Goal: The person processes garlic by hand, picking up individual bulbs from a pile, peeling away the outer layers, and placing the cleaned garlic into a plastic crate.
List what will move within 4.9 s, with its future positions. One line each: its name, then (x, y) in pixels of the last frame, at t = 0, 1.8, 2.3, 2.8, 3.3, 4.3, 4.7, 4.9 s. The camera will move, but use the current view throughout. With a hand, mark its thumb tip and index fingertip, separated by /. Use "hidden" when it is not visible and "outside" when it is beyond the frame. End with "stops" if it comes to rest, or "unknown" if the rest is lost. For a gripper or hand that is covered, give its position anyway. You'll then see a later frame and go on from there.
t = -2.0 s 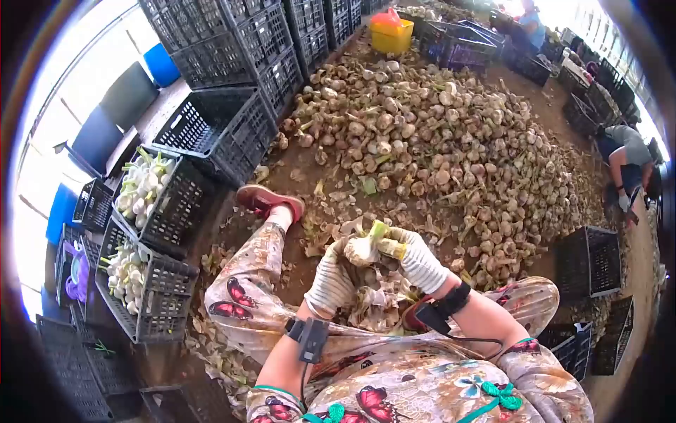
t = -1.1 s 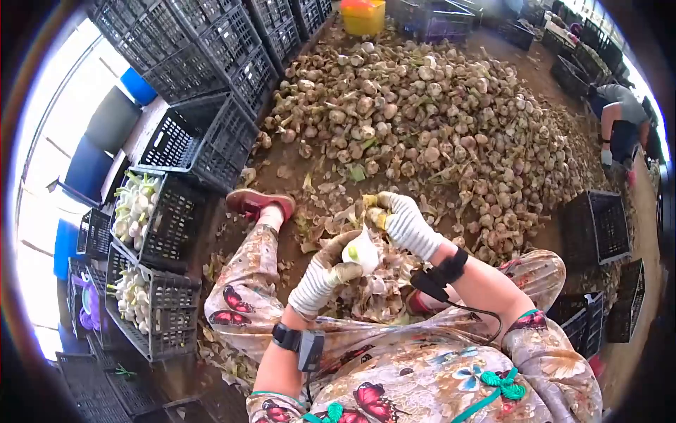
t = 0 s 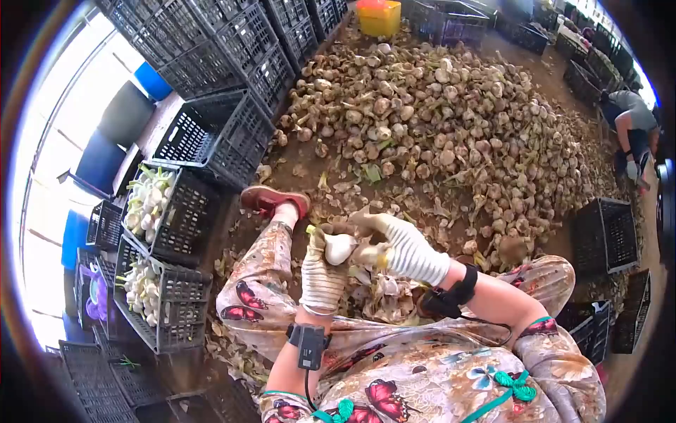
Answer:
garlic bulb with thick green stem: (470, 246) hidden hidden (395, 201) (367, 245) (366, 248) (372, 253) (366, 249)
left hand: (311, 233)/(327, 228) (269, 205)/(275, 202) (344, 211)/(351, 210) (390, 211)/(387, 207) (374, 251)/(365, 230) (370, 251)/(370, 234) (349, 241)/(379, 241) (341, 236)/(370, 239)
right hand: (364, 248)/(361, 232) (433, 233)/(433, 231) (470, 242)/(472, 242) (395, 222)/(388, 202) (385, 229)/(374, 227) (386, 251)/(376, 248) (403, 243)/(395, 232) (389, 247)/(382, 231)

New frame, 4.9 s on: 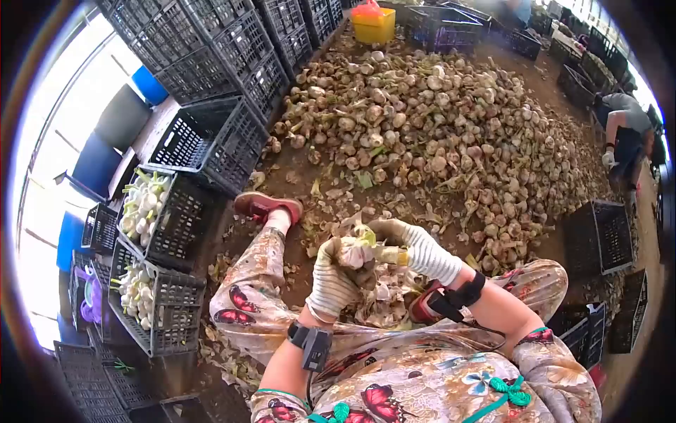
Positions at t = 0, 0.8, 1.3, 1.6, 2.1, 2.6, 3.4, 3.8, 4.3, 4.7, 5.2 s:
garlic bulb with thick green stem: (354, 253) (361, 239) (361, 248) (361, 251) (363, 240) (361, 242) (371, 254) (373, 258) (357, 243) stops
left hand: (330, 241)/(359, 243) (360, 246)/(365, 238) (372, 254)/(366, 236) (365, 256)/(369, 241) (372, 257)/(356, 220) (367, 253)/(356, 231) (356, 251)/(357, 236) (358, 251)/(364, 237) (346, 242)/(352, 231) stops
right hand: (377, 251)/(371, 236) (378, 245)/(377, 241) (383, 237)/(380, 238) (385, 241)/(379, 241) (379, 245)/(376, 240) (386, 239)/(381, 235) (382, 240)/(378, 238) (386, 243)/(383, 241) (382, 241)/(381, 234) (376, 237)/(374, 237) (367, 249)/(369, 244)

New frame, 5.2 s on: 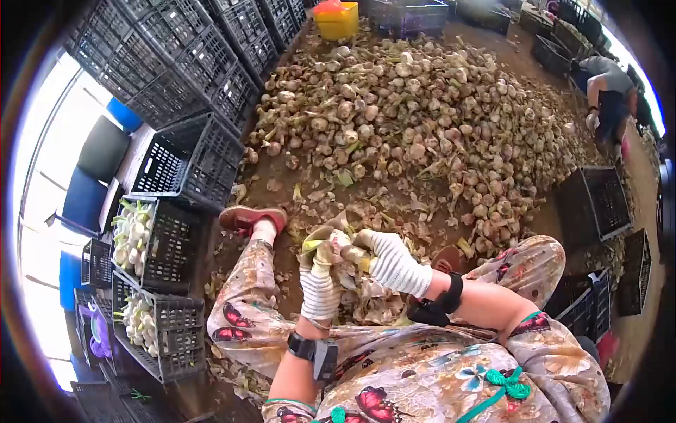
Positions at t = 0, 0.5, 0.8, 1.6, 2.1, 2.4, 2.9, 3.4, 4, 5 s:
garlic bulb with thick green stem: (337, 246) (333, 252) (328, 252) (317, 248) (322, 245) (319, 247) (317, 241) (314, 243) (332, 249) (336, 247)
left hand: (323, 244)/(330, 232) (319, 240)/(333, 229) (324, 237)/(339, 237) (285, 227)/(311, 225) (305, 226)/(318, 226) (297, 228)/(309, 227) (292, 225)/(308, 223) (276, 226)/(299, 229) (298, 223)/(321, 229) (326, 231)/(335, 232)
right hand: (346, 252)/(348, 246) (346, 251)/(344, 241) (347, 259)/(348, 249) (332, 236)/(331, 252) (337, 235)/(334, 250) (340, 237)/(335, 253) (342, 239)/(340, 241) (355, 261)/(358, 260) (351, 280)/(346, 273) (354, 253)/(349, 236)

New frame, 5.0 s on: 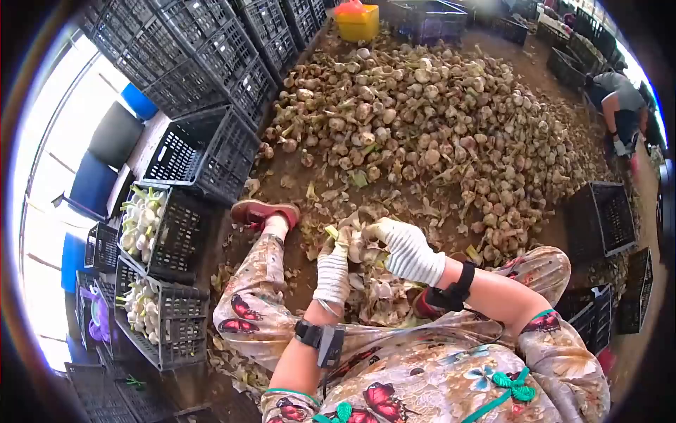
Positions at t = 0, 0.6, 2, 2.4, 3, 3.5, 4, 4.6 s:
garlic bulb with thick green stem: (352, 245) (351, 263) hidden hidden hidden hidden hidden hidden
pinkish garlic bulb with long thin stem: hidden hidden hidden hidden hidden (393, 185) (353, 243) (336, 248)
left hand: (343, 228)/(350, 230) (337, 233)/(351, 240) (156, 291)/(160, 277) (311, 226)/(314, 225) (356, 232)/(356, 221) (373, 196)/(379, 198) (350, 242)/(351, 229) (315, 248)/(341, 244)
right hand: (369, 252)/(366, 234) (371, 269)/(368, 261) (378, 273)/(379, 268) (423, 235)/(428, 232) (468, 178)/(473, 175) (396, 188)/(396, 177) (359, 224)/(355, 228) (370, 235)/(363, 233)

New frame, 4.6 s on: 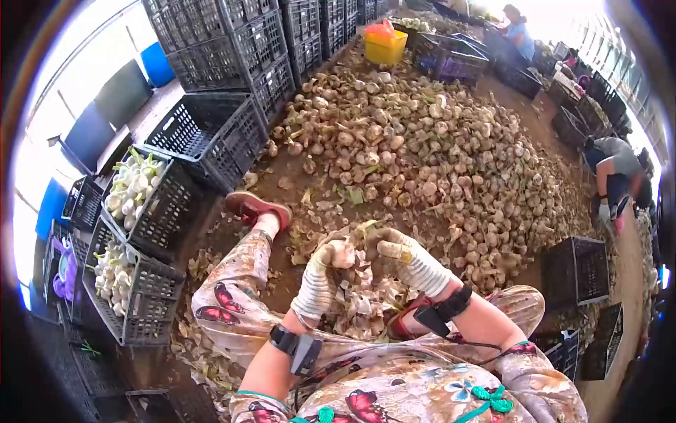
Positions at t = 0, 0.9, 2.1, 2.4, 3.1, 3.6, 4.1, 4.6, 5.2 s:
pinkish garlic bulb with long thin stem: (342, 253) (356, 264) (359, 248) (354, 249) (362, 258) (362, 260) (356, 256) (347, 254) (352, 255)
left hand: (322, 249)/(346, 250) (336, 250)/(360, 249) (350, 247)/(349, 236) (361, 257)/(349, 237) (360, 268)/(359, 238) (363, 267)/(358, 248) (348, 257)/(351, 239) (336, 251)/(337, 240) (344, 254)/(346, 245)
right hand: (378, 246)/(369, 244) (379, 262)/(376, 251) (379, 244)/(377, 238) (375, 254)/(371, 245) (381, 253)/(373, 241) (377, 260)/(383, 254) (374, 258)/(377, 255) (372, 255)/(367, 251) (370, 248)/(365, 254)

